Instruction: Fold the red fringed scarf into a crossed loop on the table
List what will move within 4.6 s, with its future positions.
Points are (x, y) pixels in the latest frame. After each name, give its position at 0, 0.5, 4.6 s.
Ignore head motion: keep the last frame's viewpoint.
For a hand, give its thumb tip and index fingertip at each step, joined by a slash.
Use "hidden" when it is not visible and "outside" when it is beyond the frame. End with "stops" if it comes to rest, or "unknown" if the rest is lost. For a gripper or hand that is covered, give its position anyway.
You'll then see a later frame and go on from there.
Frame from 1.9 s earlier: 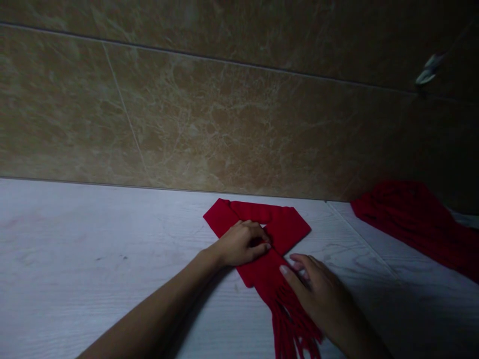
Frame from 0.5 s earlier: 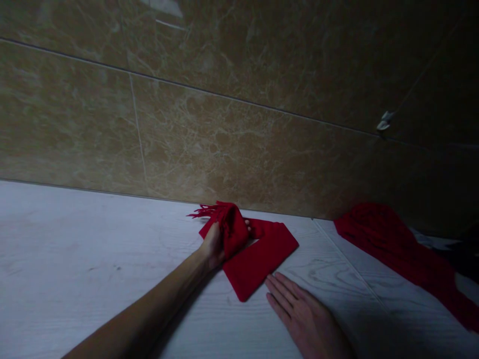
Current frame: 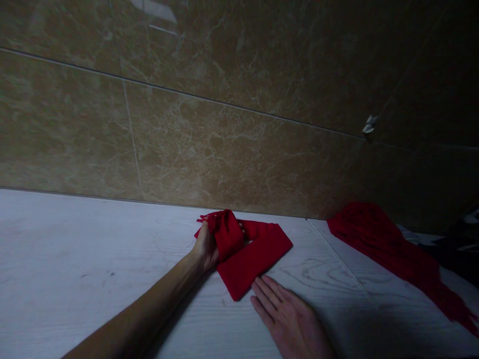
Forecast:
red fringed scarf: (244, 254) (242, 251) (247, 244)
left hand: (219, 216)/(236, 218) (204, 210)/(222, 209) (237, 237)/(234, 240)
right hand: (280, 292)/(264, 277) (248, 260)/(249, 267) (258, 269)/(254, 253)

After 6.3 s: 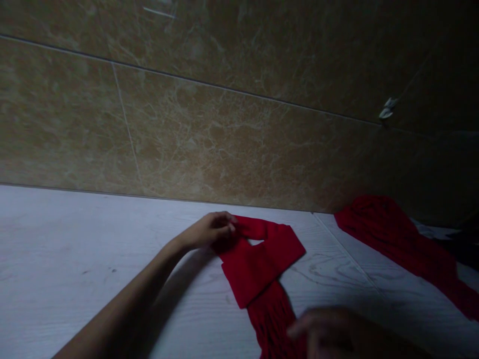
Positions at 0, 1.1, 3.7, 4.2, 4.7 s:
left hand: (234, 230)/(234, 227) (235, 232)/(235, 218) (274, 241)/(273, 226) (230, 212)/(230, 206) (234, 227)/(237, 217)
right hand: (305, 311)/(288, 305) (269, 225)/(264, 216) unknown

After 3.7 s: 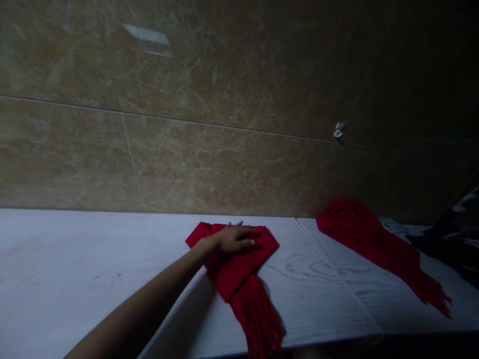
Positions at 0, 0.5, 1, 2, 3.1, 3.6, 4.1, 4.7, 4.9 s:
left hand: (252, 242)/(254, 230) (215, 219)/(217, 215) (220, 233)/(223, 224) (222, 238)/(223, 226) (222, 236)/(225, 229) (204, 222)/(196, 231) (203, 222)/(203, 225) (219, 238)/(225, 231) (220, 238)/(225, 232)

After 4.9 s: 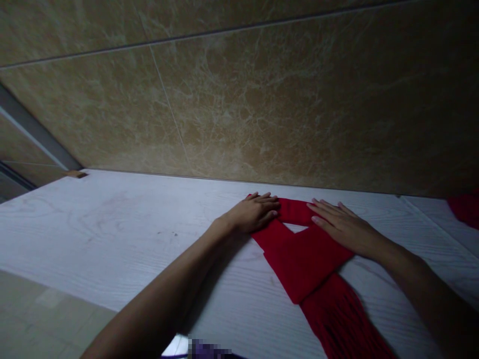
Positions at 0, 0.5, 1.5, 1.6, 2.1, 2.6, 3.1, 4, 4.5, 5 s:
red fringed scarf: (308, 259) (307, 260) (308, 260) (308, 260) (308, 258) (307, 255) (307, 253) (300, 252) (303, 250) (321, 250)
left hand: (277, 215)/(283, 208) (276, 209)/(272, 210) (278, 206)/(268, 216) (278, 207)/(269, 216) (280, 207)/(267, 215) (284, 206)/(263, 213) (280, 199)/(262, 211) (289, 221)/(285, 205) stops
right hand: (312, 219)/(305, 206) (311, 217)/(305, 206) (320, 209)/(321, 216) (319, 210)/(322, 217) (313, 210)/(327, 221) (314, 211)/(341, 217) (316, 210)/(337, 221) (317, 220)/(310, 205) (325, 222)/(309, 207) (289, 321)/(260, 279)

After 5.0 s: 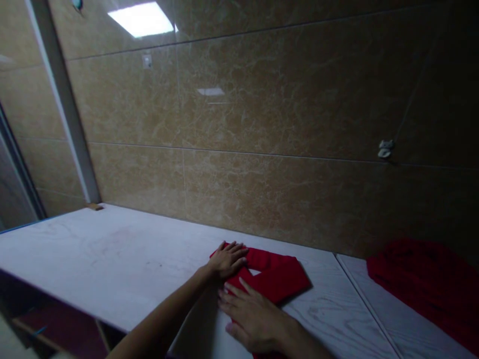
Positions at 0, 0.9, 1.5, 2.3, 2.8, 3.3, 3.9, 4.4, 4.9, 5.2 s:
red fringed scarf: (262, 286) (258, 294) (253, 296) (249, 296) (248, 290) (246, 296) (253, 293) (255, 285) (254, 287) (256, 290)
left hand: (246, 261)/(248, 251) (249, 263)/(252, 259) (253, 270)/(259, 263) (250, 264)/(256, 260) outside/(297, 349) (245, 288)/(253, 277) (233, 235)/(230, 241) (249, 258)/(254, 249) (249, 258)/(256, 249) (258, 294)/(270, 275)
right hand: (223, 330)/(213, 303) (281, 304)/(283, 315) (247, 310)/(249, 302) (294, 280)/(297, 295) (285, 258)/(290, 263) (286, 256)/(287, 260) (291, 256)/(288, 259) (263, 264)/(261, 252) (263, 264)/(263, 253) (274, 261)/(273, 251)

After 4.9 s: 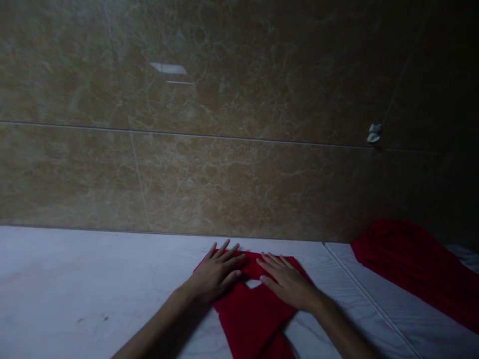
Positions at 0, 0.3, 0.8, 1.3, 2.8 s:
red fringed scarf: (253, 309) (254, 313) (261, 307) (262, 302) (265, 321)
left hand: (242, 275)/(248, 258) (264, 328)/(271, 291) outside/(294, 328) outside/(290, 324) (260, 309)/(266, 295)
right hand: (259, 276)/(255, 259) (269, 267)/(265, 253) (270, 269)/(266, 256) (270, 268)/(266, 256) (268, 265)/(278, 276)

